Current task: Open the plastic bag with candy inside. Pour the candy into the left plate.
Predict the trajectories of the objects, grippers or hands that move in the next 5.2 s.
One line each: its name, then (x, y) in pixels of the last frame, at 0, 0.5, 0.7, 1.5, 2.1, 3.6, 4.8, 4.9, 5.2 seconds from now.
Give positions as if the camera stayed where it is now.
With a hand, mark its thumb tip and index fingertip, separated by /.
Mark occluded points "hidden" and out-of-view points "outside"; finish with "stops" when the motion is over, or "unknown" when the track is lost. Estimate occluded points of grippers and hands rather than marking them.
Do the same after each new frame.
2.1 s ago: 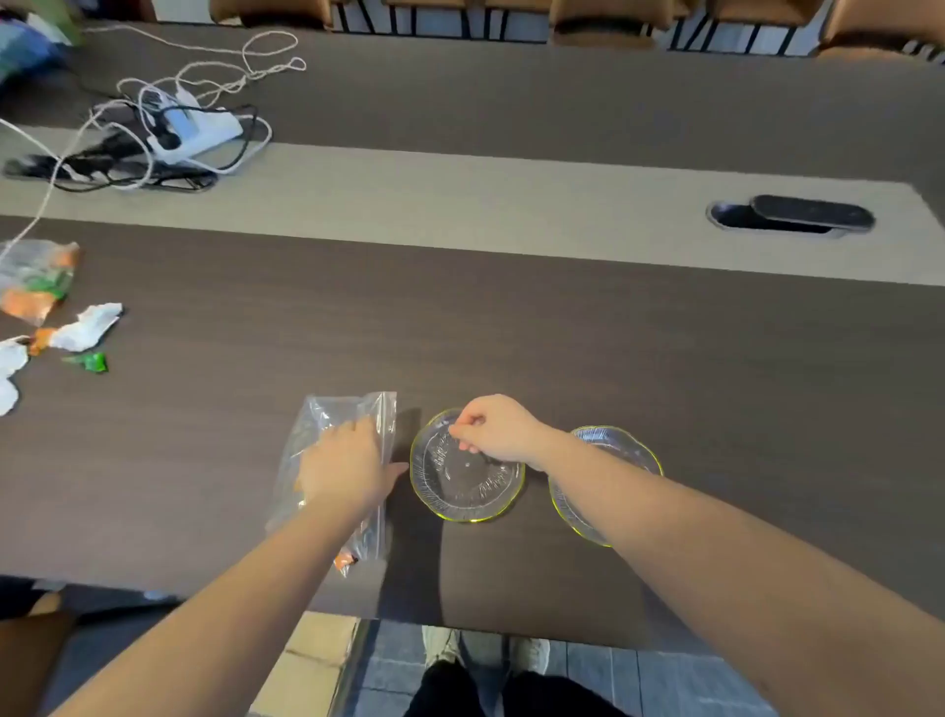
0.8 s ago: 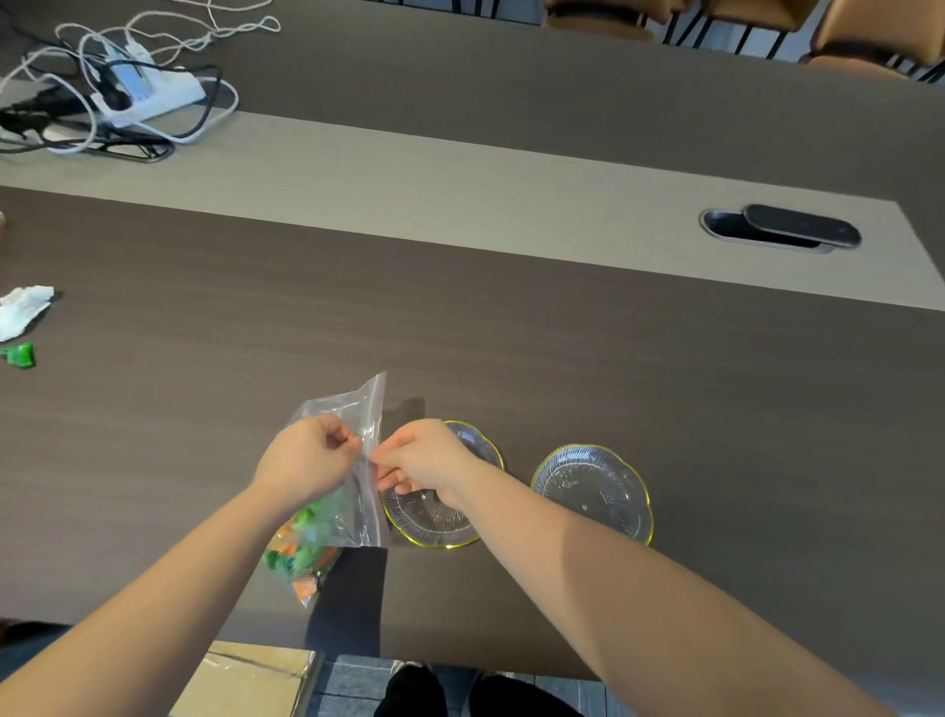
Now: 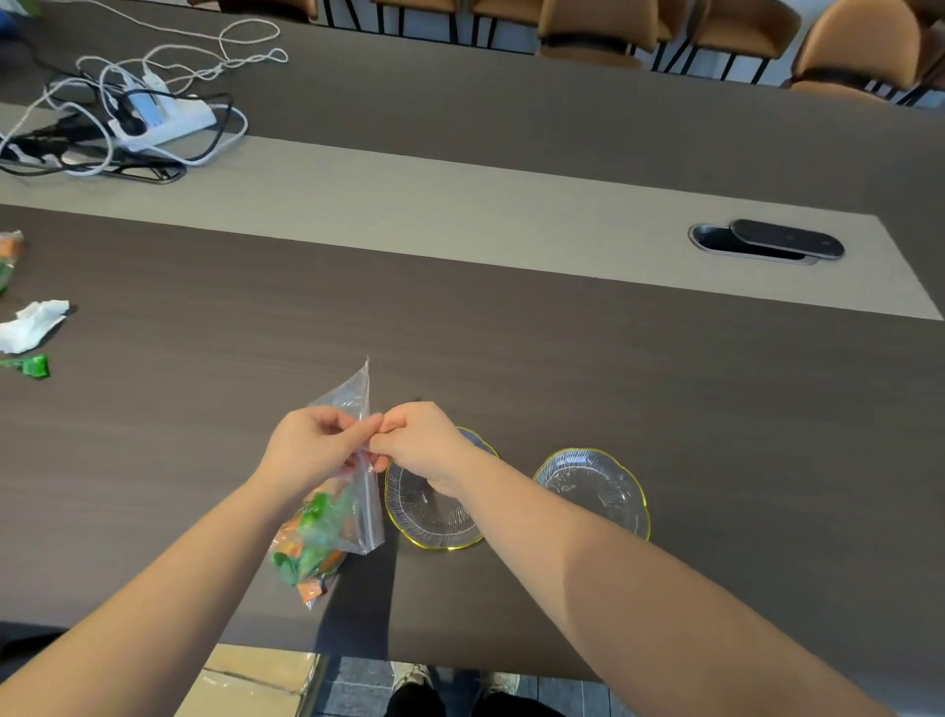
clear plastic zip bag: (328, 497) (332, 502) (342, 482) (345, 451) (486, 322) (506, 441) (484, 428) (486, 425) (493, 422)
left hand: (378, 414)/(368, 443) (357, 415)/(347, 446) (310, 411)/(296, 432) (287, 339)/(290, 361) (397, 224)/(391, 253) (445, 461)/(447, 441) (416, 449)/(433, 386) (420, 441)/(445, 393) (417, 428)/(432, 428)
right hand: (369, 444)/(373, 452) (363, 434)/(380, 445) (443, 414)/(447, 417) (455, 360)/(436, 384) (522, 358)/(468, 355) (525, 419)/(530, 387) (496, 420)/(483, 367) (501, 417)/(488, 363) (511, 410)/(499, 354)

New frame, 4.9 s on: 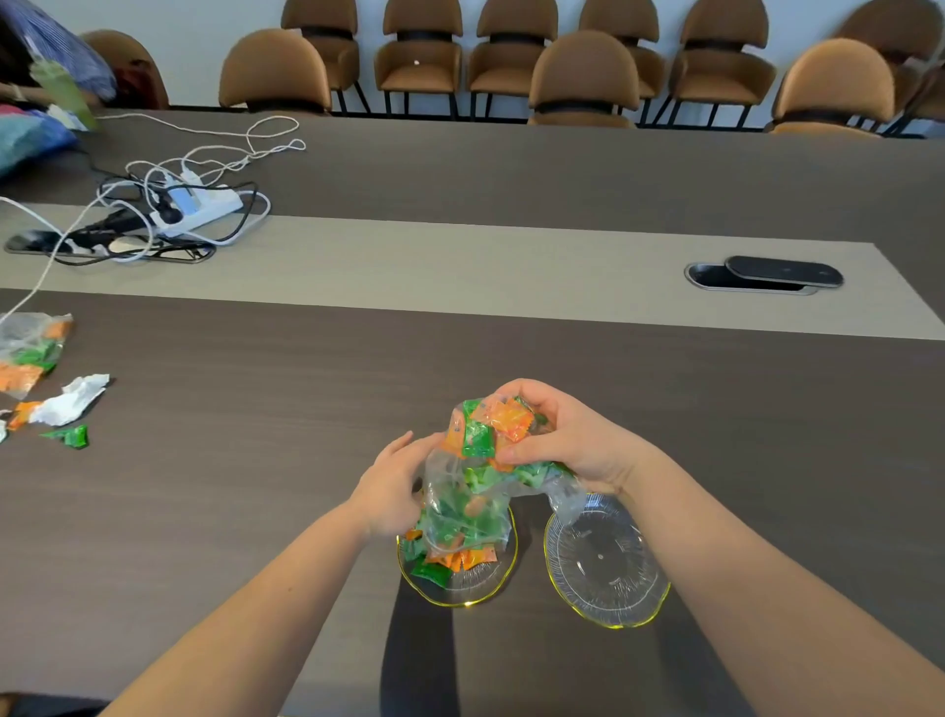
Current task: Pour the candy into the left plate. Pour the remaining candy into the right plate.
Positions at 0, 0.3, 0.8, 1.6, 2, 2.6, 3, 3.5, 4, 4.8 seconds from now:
clear plastic zip bag: (490, 473) (497, 470) (509, 438) (646, 446) (716, 481) (690, 505) (688, 513) (668, 509) (668, 518) (674, 515)
left hand: (430, 492)/(453, 443) (427, 479)/(442, 478) (431, 457)/(439, 460) (551, 426)/(565, 426) (627, 467)/(642, 470) (603, 480)/(618, 478) (711, 461)/(700, 432) (651, 468)/(653, 453) (663, 452)/(649, 445) (664, 443)/(640, 445)
right hand: (501, 465)/(486, 414) (510, 458)/(496, 405) (536, 420)/(535, 374) (715, 417)/(728, 381) (789, 457)/(789, 422) (710, 477)/(709, 444) (695, 480)/(677, 434) (712, 489)/(680, 432) (711, 482)/(714, 453) (722, 487)/(734, 467)

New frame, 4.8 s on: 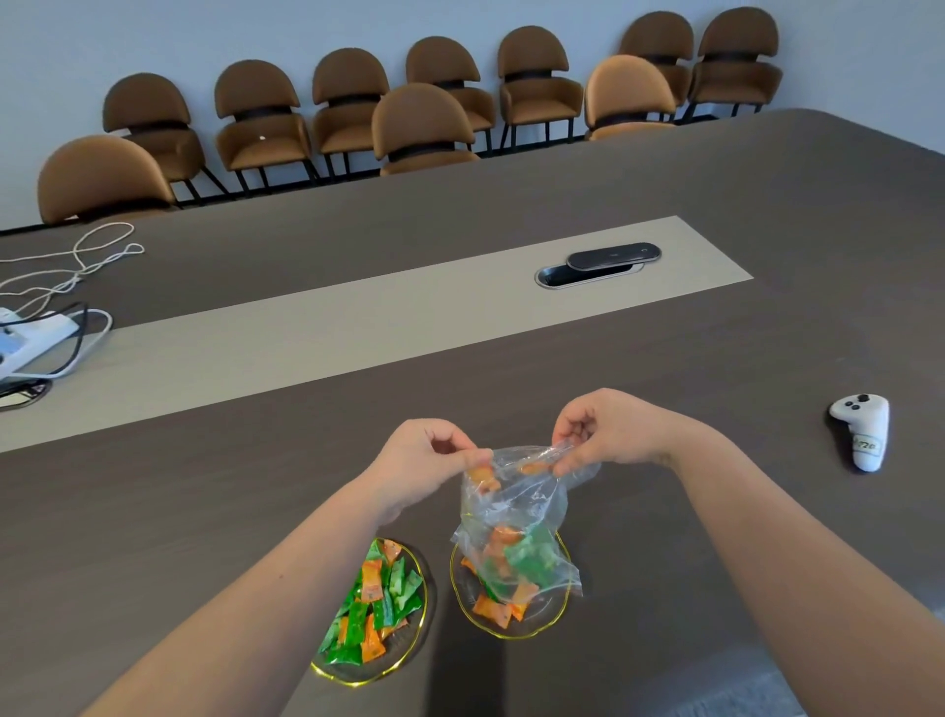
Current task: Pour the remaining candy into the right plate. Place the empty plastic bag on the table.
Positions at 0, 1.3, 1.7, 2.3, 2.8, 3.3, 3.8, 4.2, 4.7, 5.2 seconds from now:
clear plastic zip bag: (520, 517) (520, 519) (516, 513) (522, 508) (523, 493) (489, 492) (206, 534) (134, 612) (159, 641) (182, 645)
left hand: (494, 455)/(480, 463) (483, 463)/(460, 465) (471, 447)/(454, 461) (476, 460)/(482, 445) (475, 455)/(468, 461) (437, 445)/(436, 445) (151, 427)/(157, 475) (72, 554)/(75, 566) (116, 541)/(115, 561) (150, 557)/(140, 563)
right hand: (552, 477)/(558, 456) (566, 467)/(561, 448) (566, 466)/(574, 449) (566, 440)/(572, 436) (567, 427)/(555, 428) (540, 418)/(523, 415) (302, 411)/(289, 404) (202, 513)/(202, 515) (235, 526)/(235, 522) (256, 531)/(253, 526)

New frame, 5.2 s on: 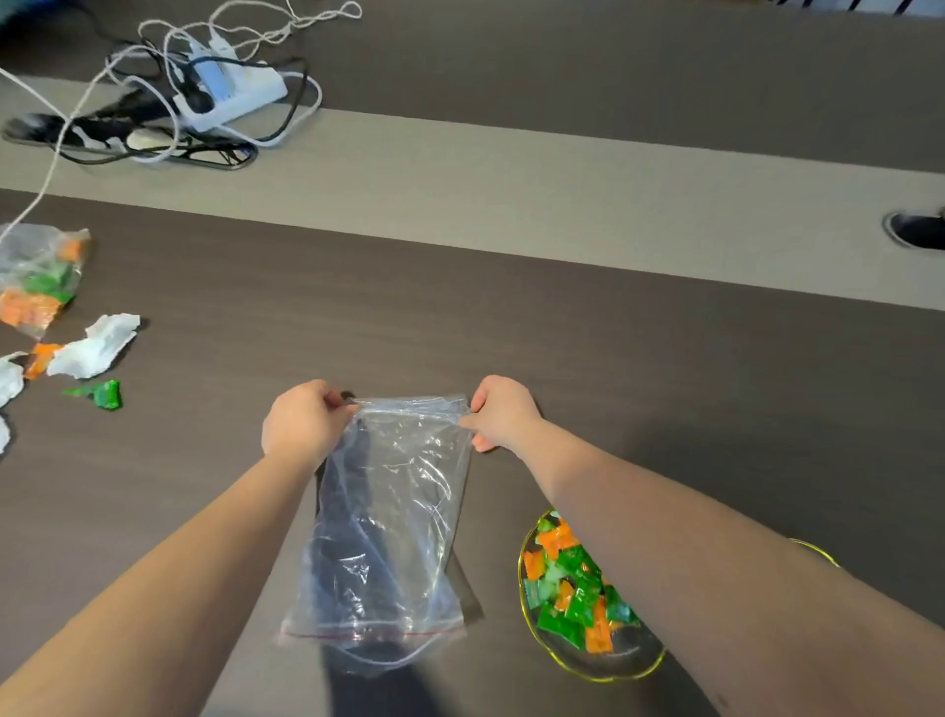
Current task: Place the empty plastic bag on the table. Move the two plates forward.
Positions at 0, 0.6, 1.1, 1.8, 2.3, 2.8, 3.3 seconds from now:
clear plastic zip bag: (387, 525) (418, 536) (418, 536) (418, 536) (418, 536) (418, 536) hidden
gold-rimmed glass plate: (596, 594) (596, 594) (596, 594) (598, 533) (607, 332) (595, 232) (580, 218)
gold-rimmed glass plate: (783, 599) (783, 599) (783, 599) (770, 554) (758, 353) (715, 266) (716, 237)
left hand: (354, 402)/(341, 403) (451, 387)/(446, 391) (558, 459)/(549, 457) (512, 496)/(533, 505) (530, 341)/(547, 331) (535, 256)/(542, 248) (550, 252)/(538, 246)
right hand: (469, 423)/(472, 420) (562, 408)/(571, 424) (815, 515)/(814, 513) (850, 552)/(808, 515) (837, 375)/(809, 356) (763, 305)/(750, 287) (735, 264)/(732, 263)

